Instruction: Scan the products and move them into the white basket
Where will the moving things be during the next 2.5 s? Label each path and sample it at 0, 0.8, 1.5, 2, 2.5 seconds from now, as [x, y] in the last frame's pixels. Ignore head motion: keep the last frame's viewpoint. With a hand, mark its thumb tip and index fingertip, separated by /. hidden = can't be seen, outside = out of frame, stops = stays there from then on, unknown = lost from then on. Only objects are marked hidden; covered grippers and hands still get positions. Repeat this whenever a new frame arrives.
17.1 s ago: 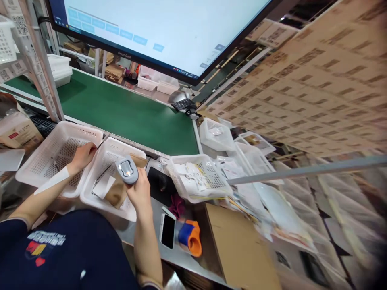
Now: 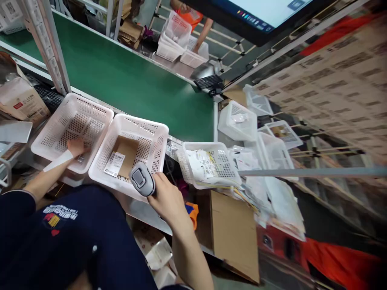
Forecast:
gray handheld barcode scanner: [142, 179] [139, 174] [132, 174] [130, 179] [145, 186]
small clear packet with white label: [85, 146] [121, 149] [113, 152] stops
small clear packet with white label: hidden hidden [85, 139] [117, 152] [121, 160]
left hand: [91, 145]/[83, 144] [119, 150]/[117, 131] [89, 148]/[90, 137] [107, 157]/[123, 143] [76, 155]/[82, 148]
right hand: [152, 192]/[149, 184] [147, 187]/[146, 177] [141, 185]/[139, 176] [139, 191]/[136, 182] [153, 198]/[149, 190]

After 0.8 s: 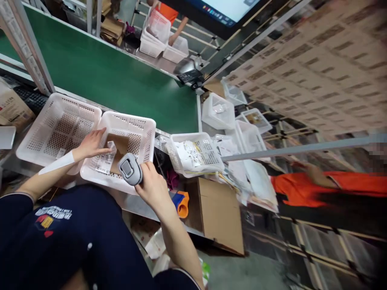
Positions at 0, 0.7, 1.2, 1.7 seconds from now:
gray handheld barcode scanner: [130, 169] [123, 170] [121, 175] [136, 180]
small clear packet with white label: [111, 147] [103, 151] stops
small clear packet with white label: hidden [75, 140] [106, 150] [111, 157]
left hand: [109, 149]/[106, 129] [79, 150]/[80, 138] [97, 156]/[112, 141] [67, 158]/[72, 150]
right hand: [138, 181]/[137, 171] [133, 180]/[130, 171] [130, 185]/[127, 178] [144, 191]/[140, 184]

